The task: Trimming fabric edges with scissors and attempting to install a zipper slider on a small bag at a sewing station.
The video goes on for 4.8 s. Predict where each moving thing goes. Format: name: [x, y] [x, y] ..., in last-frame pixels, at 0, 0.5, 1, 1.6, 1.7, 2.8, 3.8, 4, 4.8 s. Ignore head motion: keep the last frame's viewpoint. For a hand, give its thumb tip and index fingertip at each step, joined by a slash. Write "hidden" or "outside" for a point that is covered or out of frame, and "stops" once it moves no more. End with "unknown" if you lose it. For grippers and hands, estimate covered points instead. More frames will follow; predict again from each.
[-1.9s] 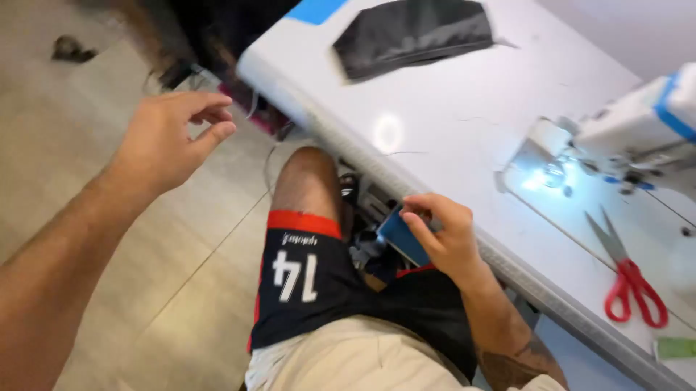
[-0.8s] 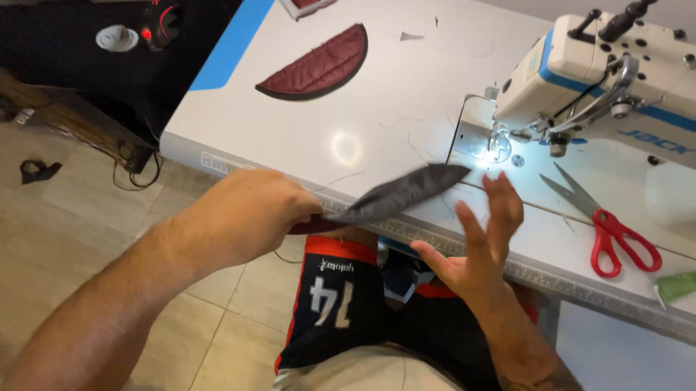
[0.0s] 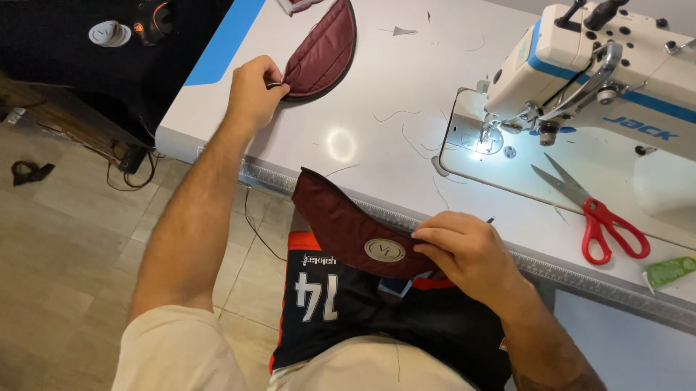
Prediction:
maroon quilted panel with round logo: [370, 234] [373, 285] [418, 312] [366, 271] [364, 276] [400, 341] [274, 340] [271, 339] [262, 327]
maroon half-moon fabric panel: [323, 52] [372, 260] [332, 196] [426, 256] [432, 276] [449, 310] outside [295, 390] [283, 383]
red-handled scissors: [593, 209] [593, 209] [593, 209] [593, 209] [593, 209] [593, 209] [583, 203] [585, 205] [524, 274]
left hand: [283, 88]/[276, 86] [371, 251]/[384, 216] [294, 166]/[276, 141] [331, 273]/[336, 241] [340, 252]/[342, 249] [375, 305]/[415, 296] [312, 286]/[308, 302] [309, 286]/[306, 302] [307, 271]/[286, 290]
right hand: [415, 246]/[415, 235] [414, 262]/[422, 257] [467, 347]/[480, 339] [406, 296]/[417, 289] [399, 322]/[412, 300] [462, 306]/[444, 299] [584, 230]/[604, 198] [583, 235]/[603, 202] [547, 320]/[521, 269]

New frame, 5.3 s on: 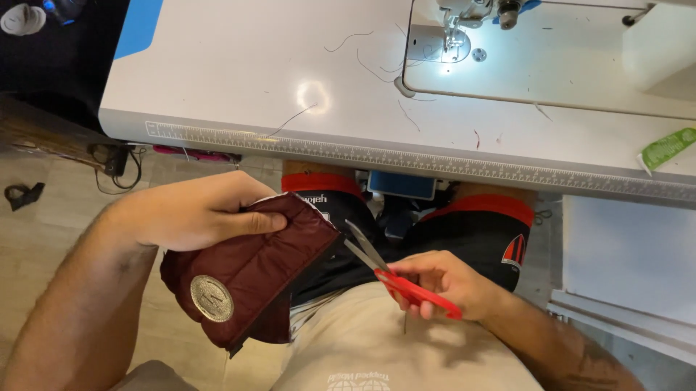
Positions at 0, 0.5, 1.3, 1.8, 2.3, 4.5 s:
maroon quilted panel with round logo: [245, 274] [252, 274] [309, 223] [333, 229] [289, 198] hidden
maroon half-moon fabric panel: [276, 324] [280, 325] [382, 256] [415, 244] [407, 190] [344, 230]
red-handled scissors: [389, 278] [372, 261] [553, 91] stops
left hand: [285, 226]/[266, 250] [293, 232]/[256, 254] [304, 183]/[319, 198] [337, 186]/[358, 191] [269, 164]/[295, 122] unknown
right hand: [425, 313]/[383, 271] [401, 303]/[366, 260] [498, 142]/[509, 113] [386, 224]/[381, 198] [413, 189]/[406, 179] outside

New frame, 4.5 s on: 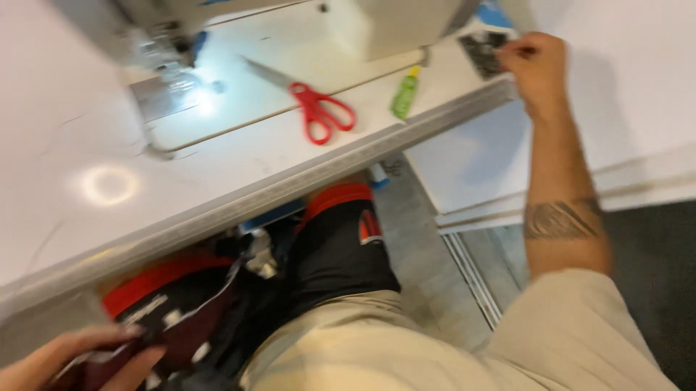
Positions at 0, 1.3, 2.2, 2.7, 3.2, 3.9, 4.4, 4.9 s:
small metal zipper slider: hidden [131, 336] [88, 390] [104, 376] [107, 376] [104, 385] [98, 389] [114, 367]
right hand: [494, 55]/[501, 55] [137, 338]/[125, 325] outside/[85, 386] [107, 381]/[102, 373] [114, 382]/[110, 371] [102, 389]/[113, 379] [93, 389]/[106, 385] [111, 368]/[109, 359]

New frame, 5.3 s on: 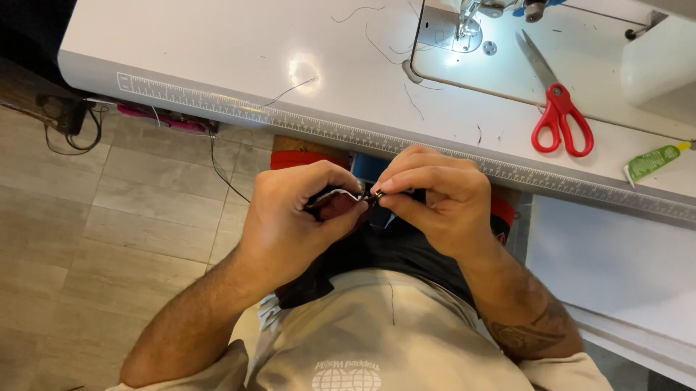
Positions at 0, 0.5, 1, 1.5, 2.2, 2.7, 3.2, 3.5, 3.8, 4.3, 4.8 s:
maroon half-moon fabric panel: hidden hidden hidden hidden hidden hidden [397, 206] [393, 208] [391, 209] [394, 208] [393, 220]
small metal zipper slider: [377, 194] [372, 197] [366, 196] [371, 193] [371, 192] [369, 195] [363, 208] [362, 209] [361, 209] hidden hidden
left hand: [352, 204]/[360, 193] [349, 204]/[360, 194] [355, 204]/[358, 193] [361, 201]/[358, 189] [358, 188]/[370, 188] [356, 193]/[368, 191] [358, 193]/[369, 186] [359, 197]/[370, 187] [362, 196]/[369, 186] [365, 194]/[368, 186] [370, 197]/[372, 188]
right hand: [372, 196]/[380, 193] [366, 199]/[376, 198] [360, 198]/[370, 198] [373, 198]/[372, 188] [369, 185]/[373, 187] [369, 191]/[368, 192] [370, 188]/[372, 195] [370, 189]/[374, 194] [369, 189]/[373, 195] [362, 201]/[365, 207] [368, 201]/[374, 213]

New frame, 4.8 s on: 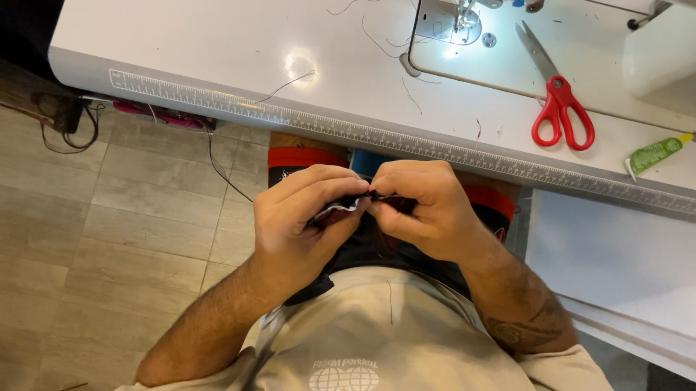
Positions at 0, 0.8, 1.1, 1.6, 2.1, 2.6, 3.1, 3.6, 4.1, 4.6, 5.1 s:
maroon quilted panel with round logo: [335, 213] [324, 203] [324, 201] [330, 207] [336, 215] [337, 215] [333, 210] [331, 208] [332, 210] [329, 213] [336, 221]
maroon half-moon fabric panel: [391, 217] [383, 215] [396, 219] [404, 222] [408, 204] [409, 206] [403, 220] [398, 216] [399, 216] [393, 212] [397, 217]
small metal zipper slider: hidden [371, 189] [373, 194] [377, 201] [375, 213] [374, 216] [371, 207] [369, 201] hidden hidden hidden
left hand: [367, 194]/[370, 185] [363, 193]/[359, 178] [356, 197]/[356, 187] [357, 202]/[359, 187] [357, 206]/[368, 199] [359, 206]/[368, 199] [354, 201]/[365, 192] [363, 198]/[369, 186] [370, 201]/[371, 192] [367, 199]/[367, 194] [367, 204]/[371, 202]
right hand: [366, 198]/[372, 210] [368, 190]/[372, 195] [374, 187]/[375, 195] [376, 189]/[377, 197] [376, 204]/[373, 209] [373, 206]/[374, 211] [375, 198]/[372, 201] [370, 198]/[368, 189] [367, 209]/[367, 187] [361, 206]/[367, 199] [375, 208]/[371, 208]

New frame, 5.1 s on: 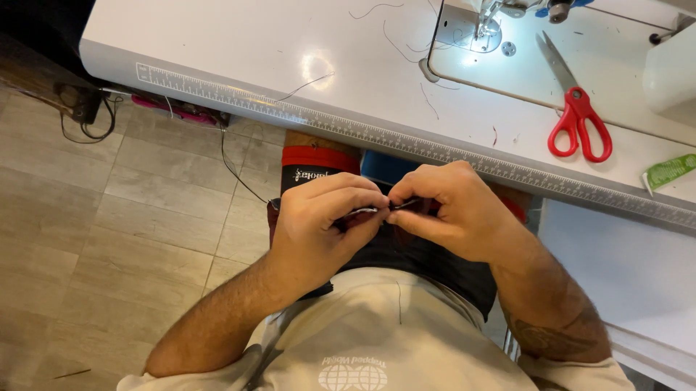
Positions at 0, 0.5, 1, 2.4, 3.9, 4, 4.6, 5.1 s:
maroon quilted panel with round logo: [353, 219] [353, 216] [355, 218] [340, 202] [357, 207] [357, 203] [353, 192] [352, 191]
maroon half-moon fabric panel: [413, 219] [413, 216] [417, 209] [420, 218] [436, 210] [432, 205] [414, 202] [417, 206]
small metal zipper slider: hidden hidden hidden [386, 201] [390, 210] [390, 206] [394, 187] [392, 181]
left hand: [384, 204]/[389, 203] [381, 201]/[389, 195] [388, 203]/[390, 200] [368, 199]/[377, 191] [385, 200]/[391, 199] [387, 195]/[388, 194] [384, 180]/[376, 171] [384, 180]/[377, 170]
right hand: [392, 209]/[387, 209] [393, 205]/[388, 205] [394, 204]/[392, 207] [389, 195]/[390, 190] [396, 201]/[398, 203] [394, 200]/[395, 197] [384, 201]/[402, 180] [398, 181]/[401, 180]

